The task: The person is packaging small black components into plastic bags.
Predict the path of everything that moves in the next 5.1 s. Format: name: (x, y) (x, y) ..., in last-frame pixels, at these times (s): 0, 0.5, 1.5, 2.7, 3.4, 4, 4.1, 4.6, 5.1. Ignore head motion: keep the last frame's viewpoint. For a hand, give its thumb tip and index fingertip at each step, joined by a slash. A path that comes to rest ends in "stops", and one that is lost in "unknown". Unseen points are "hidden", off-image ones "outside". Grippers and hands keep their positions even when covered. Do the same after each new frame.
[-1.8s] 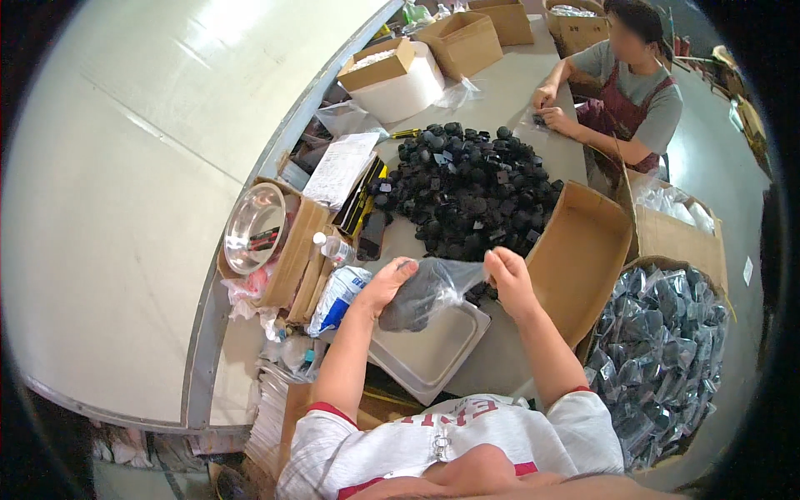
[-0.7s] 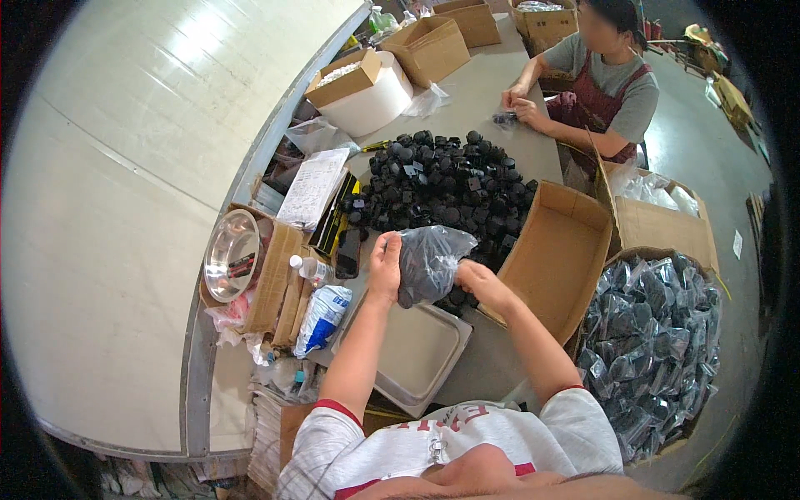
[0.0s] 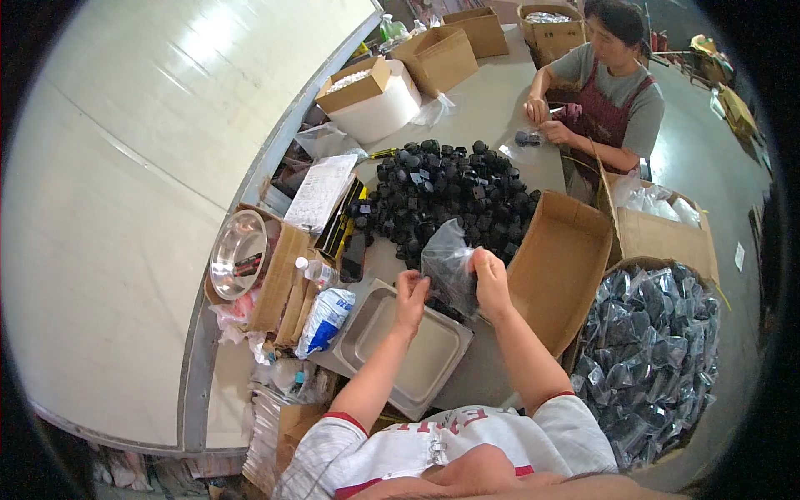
clear plastic bag of black components: (450, 266) (454, 302) (447, 307) (451, 214) (307, 411) (403, 431) (403, 431) (403, 431) hidden
clear plastic bag of black components: hidden hidden hidden hidden hidden hidden hidden (418, 474) (348, 484)
left hand: (421, 274)/(420, 270) (437, 292)/(435, 290) (388, 289)/(392, 289) (420, 189)/(427, 203) (292, 433)/(288, 434) (411, 468)/(413, 465) (420, 476)/(419, 473) (415, 472)/(409, 468) (332, 492)/(341, 475)
right hand: (480, 249)/(474, 270) (467, 279)/(455, 288) (480, 272)/(484, 281) (490, 246)/(494, 237) (431, 318)/(424, 301) (386, 386)/(377, 378) (390, 392)/(381, 384) (381, 408)/(374, 397) (361, 429)/(352, 420)

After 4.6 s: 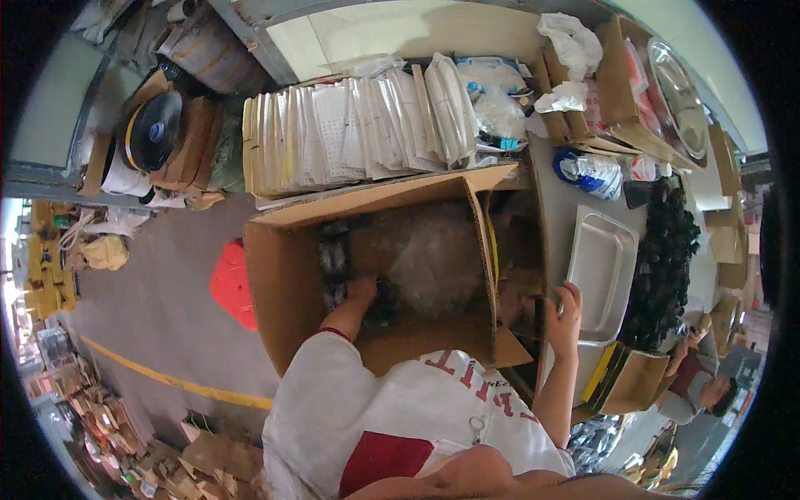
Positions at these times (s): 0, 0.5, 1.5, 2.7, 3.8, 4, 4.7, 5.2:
clear plastic bag of black components: (375, 294) (416, 301) (640, 326) (674, 314) (507, 254) (452, 264) hidden hidden
left hand: (377, 291)/(374, 278) (390, 289)/(417, 277) (654, 315)/(646, 304) (701, 296)/(687, 292) (508, 202)/(504, 206) (416, 248)/(413, 245) (389, 309)/(386, 292) (370, 277)/(366, 264)
right hand: (551, 302)/(559, 289) (544, 309)/(548, 292) (635, 353)/(631, 355) (656, 337)/(654, 337) (624, 321)/(622, 323) (616, 311)/(616, 315) (547, 322)/(549, 321) (539, 312)/(540, 312)

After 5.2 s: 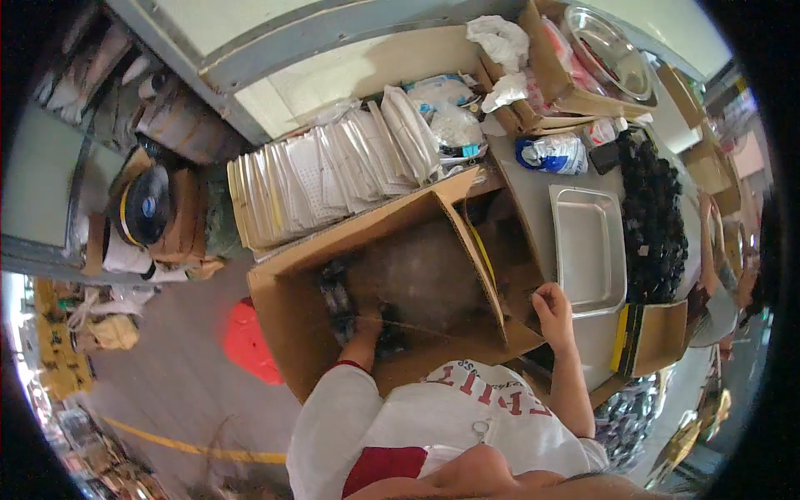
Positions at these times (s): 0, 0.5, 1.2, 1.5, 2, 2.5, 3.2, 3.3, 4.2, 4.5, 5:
clear plastic bag of black components: (379, 320) (357, 329) (596, 279) (636, 276) (670, 271) (673, 241) (659, 214) (617, 216) hidden hidden hidden
clear plastic bag of black components: hidden hidden hidden hidden hidden hidden hidden hidden hidden (403, 342) (387, 328)
left hand: (378, 310)/(372, 298) (349, 337)/(350, 325) (603, 267)/(598, 255) (634, 236)/(630, 245) (684, 249)/(675, 245) (690, 221)/(675, 214) (668, 177)/(657, 180) (621, 170)/(616, 177) (383, 329)/(380, 328) (401, 343)/(410, 332) (388, 330)/(387, 315)
right hand: (539, 294)/(540, 294) (541, 292)/(544, 286) (601, 303)/(606, 309) (655, 311)/(644, 324) (673, 298)/(666, 299) (689, 303)/(680, 303) (641, 294)/(634, 298) (633, 293)/(627, 296) (559, 292)/(560, 296) (565, 313)/(566, 318) (558, 293)/(559, 298)

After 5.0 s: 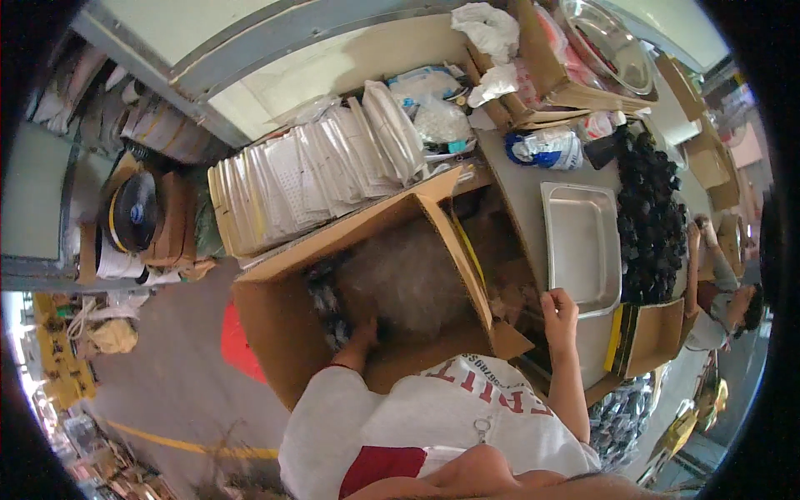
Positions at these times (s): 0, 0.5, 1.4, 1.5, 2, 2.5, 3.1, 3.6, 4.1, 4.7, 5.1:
clear plastic bag of black components: (375, 327) (361, 336) (569, 272) (573, 277) (614, 261) (632, 255) (631, 230) (681, 204) (606, 202) (394, 276) (409, 290)
left hand: (377, 330)/(375, 314) (354, 346)/(373, 327) (614, 271)/(605, 262) (623, 272)/(612, 268) (660, 239)/(649, 249) (676, 250)/(663, 254) (668, 212)/(653, 209) (713, 203)/(701, 196) (638, 150)/(631, 159) (370, 274)/(364, 272) (337, 308)/(322, 299)
right hand: (545, 295)/(546, 299) (528, 295)/(530, 293) (606, 314)/(612, 314) (621, 316)/(621, 319) (654, 305)/(647, 310) (655, 298)/(663, 294) (671, 281)/(668, 279) (646, 289)/(641, 290) (629, 289)/(627, 289) (568, 273)/(566, 273) (534, 290)/(537, 288)

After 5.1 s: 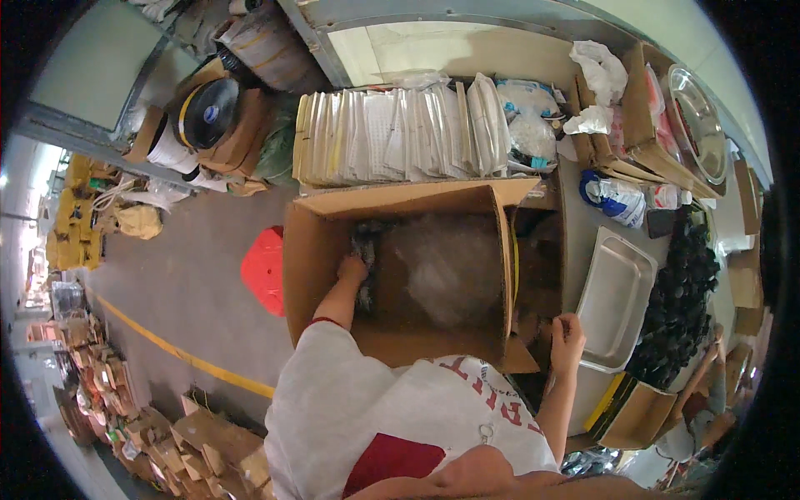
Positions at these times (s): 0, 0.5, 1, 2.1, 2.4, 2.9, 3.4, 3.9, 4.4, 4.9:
clear plastic bag of black components: (364, 244) (375, 237) (396, 258) (622, 339) (668, 334) (680, 327) (697, 320) (680, 211) (435, 251) (433, 266)
left hand: (367, 268)/(356, 254) (379, 232)/(375, 223) (386, 260)/(397, 250) (638, 342)/(637, 331) (682, 333)/(680, 317) (707, 319)/(696, 326) (721, 327)/(714, 312) (680, 191)/(674, 187) (420, 257)/(409, 255) (367, 264)/(359, 261)
right hand: (559, 318)/(561, 318) (546, 338)/(548, 338) (531, 319)/(534, 317) (632, 376)/(626, 377) (667, 386)/(655, 395) (666, 366)/(662, 362) (658, 365)/(657, 354) (641, 366)/(638, 363) (609, 315)/(606, 317) (570, 316)/(566, 317)

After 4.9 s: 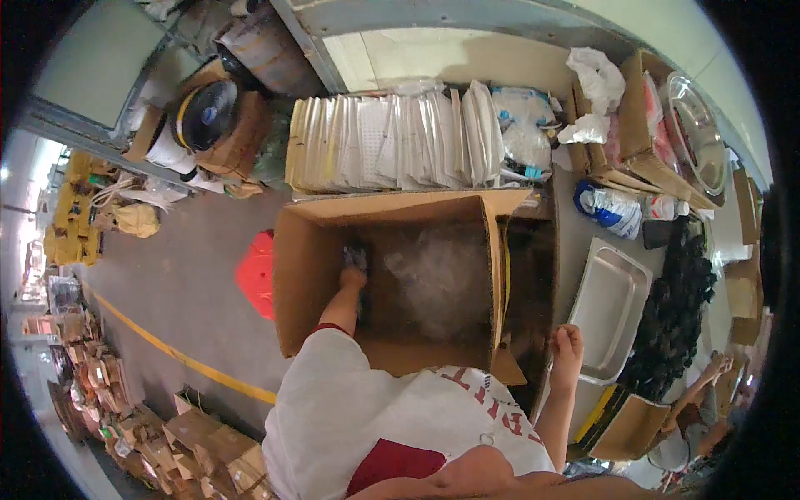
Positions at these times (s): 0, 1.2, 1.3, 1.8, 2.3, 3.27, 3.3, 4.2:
clear plastic bag of black components: (356, 285) (570, 361) (605, 358) (653, 391) (677, 380) (697, 388) (701, 384) (417, 268)
left hand: (361, 269)/(353, 266) (576, 330)/(565, 329) (607, 312)/(599, 319) (669, 347)/(662, 349) (670, 375)/(668, 360) (659, 333)/(651, 335) (655, 332)/(647, 335) (419, 299)/(426, 274)
right hand: (562, 328)/(558, 330) (582, 341)/(584, 334) (615, 349)/(611, 348) (664, 381)/(658, 378) (682, 386)/(681, 382) (702, 391)/(700, 387) (703, 393)/(701, 388) (529, 329)/(528, 324)

